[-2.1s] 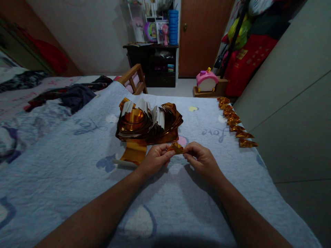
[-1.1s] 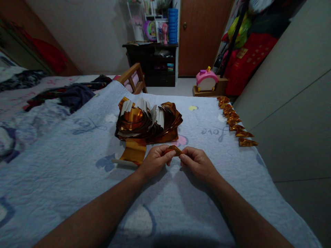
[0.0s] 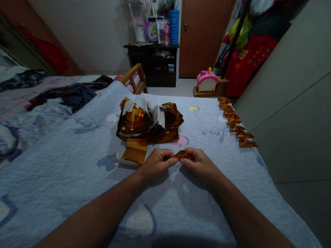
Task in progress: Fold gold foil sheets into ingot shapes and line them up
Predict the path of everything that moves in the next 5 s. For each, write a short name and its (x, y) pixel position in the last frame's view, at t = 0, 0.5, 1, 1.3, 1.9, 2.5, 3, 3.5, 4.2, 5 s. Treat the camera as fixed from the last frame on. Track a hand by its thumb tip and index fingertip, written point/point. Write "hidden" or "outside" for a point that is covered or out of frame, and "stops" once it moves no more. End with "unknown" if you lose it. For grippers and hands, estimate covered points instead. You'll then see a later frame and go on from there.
left hand: (179, 159)/(170, 166) (179, 159)/(172, 169) (176, 155)/(172, 163) (177, 156)/(170, 164) (178, 159)/(171, 168) (178, 156)/(174, 160) (178, 155)/(175, 156) (178, 156)/(176, 147) (177, 158)/(179, 151) (176, 154)/(178, 150)
right hand: (179, 160)/(180, 162) (180, 162)/(180, 163) (189, 156)/(193, 160) (189, 151)/(190, 148) (183, 153)/(185, 160) (184, 156)/(187, 160) (184, 154)/(185, 154) (185, 155)/(183, 157) (185, 153)/(186, 150) (182, 158)/(181, 155)

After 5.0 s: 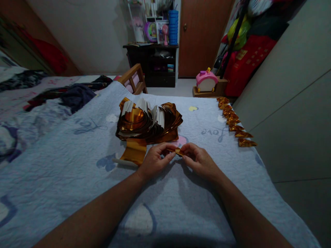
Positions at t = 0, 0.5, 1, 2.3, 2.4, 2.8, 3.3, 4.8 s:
left hand: (175, 154)/(177, 150) (173, 156)/(177, 153) (176, 155)/(176, 153) (171, 157)/(176, 148) (171, 157)/(176, 148) (170, 158)/(176, 151) (169, 159)/(173, 152) (171, 155)/(174, 156)
right hand: (181, 157)/(180, 154) (182, 157)/(180, 157) (183, 157)/(181, 159) (182, 157)/(184, 153) (182, 158)/(185, 155) (185, 159)/(180, 160) (186, 160)/(180, 162) (189, 153)/(185, 153)

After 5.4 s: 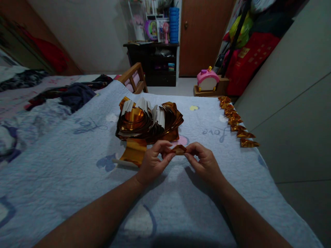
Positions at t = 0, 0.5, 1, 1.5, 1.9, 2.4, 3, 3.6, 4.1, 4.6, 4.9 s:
left hand: (174, 154)/(172, 147) (177, 156)/(174, 161) (176, 152)/(170, 161) (175, 149)/(170, 158) (175, 149)/(175, 145) (178, 155)/(180, 147) (177, 153)/(180, 150) (174, 155)/(178, 157) (172, 155)/(176, 158) (173, 155)/(177, 153) (173, 154)/(177, 152)
right hand: (186, 154)/(186, 155) (180, 158)/(180, 155) (183, 156)/(187, 162) (186, 155)/(191, 162) (185, 158)/(185, 150) (184, 154)/(183, 150) (183, 155)/(183, 155) (184, 155)/(183, 157) (187, 154)/(186, 156) stops

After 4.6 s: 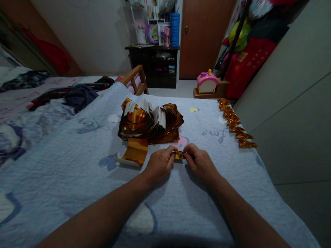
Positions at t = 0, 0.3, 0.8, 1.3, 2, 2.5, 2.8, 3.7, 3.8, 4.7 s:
folded gold foil ingot: (179, 155) (179, 155) (179, 153) (179, 151) (180, 150) (179, 150) (181, 151) (182, 147) (183, 148) (244, 149)
left hand: (173, 155)/(178, 153) (173, 154)/(177, 152) (174, 153)/(178, 153) (174, 152)/(179, 148) (173, 152)/(179, 146) (173, 153)/(181, 146) (172, 155)/(182, 147) (179, 152)/(179, 144) (179, 153)/(179, 143) (179, 155)/(180, 148)
right hand: (186, 154)/(184, 155) (187, 155)/(184, 155) (186, 155)/(184, 157) (188, 153)/(185, 156) (189, 153)/(186, 156) (188, 153)/(184, 157) (188, 154)/(183, 153) (191, 150)/(189, 149) (192, 149)/(190, 149) (255, 150)/(252, 149)

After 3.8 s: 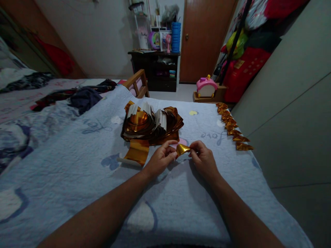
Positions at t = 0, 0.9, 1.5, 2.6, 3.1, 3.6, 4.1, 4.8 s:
folded gold foil ingot: (183, 149) (239, 151) (246, 157) hidden (252, 157) stops
gold foil sheet with white back: (137, 153) (137, 153) (137, 153) (137, 153) (137, 153) (137, 153) (138, 154) (178, 165)
left hand: (179, 154)/(179, 144) (178, 156)/(180, 149) (179, 156)/(180, 150) (178, 157)/(180, 153) (173, 158)/(181, 158) (143, 164)/(155, 152) (123, 166)/(131, 161) (178, 175)/(174, 180)
right hand: (191, 150)/(189, 150) (251, 152)/(248, 151) (255, 159)/(255, 154) (245, 149)/(241, 147) (184, 151)/(179, 150) (183, 151)/(179, 150) (183, 151)/(180, 150) (183, 154)/(183, 146)

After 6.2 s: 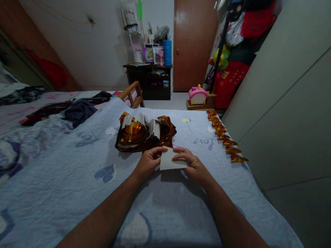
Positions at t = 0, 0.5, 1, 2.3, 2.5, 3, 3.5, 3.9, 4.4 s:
left hand: (168, 157)/(168, 151) (170, 159)/(169, 152) (171, 163)/(167, 145) (167, 156)/(166, 158) stops
right hand: (178, 165)/(173, 162) (185, 163)/(177, 156) (179, 164)/(174, 161) (175, 159)/(172, 162) (176, 159)/(172, 161) (176, 160)/(173, 162) (176, 160)/(173, 163) (176, 160)/(171, 161) (175, 160)/(169, 160)

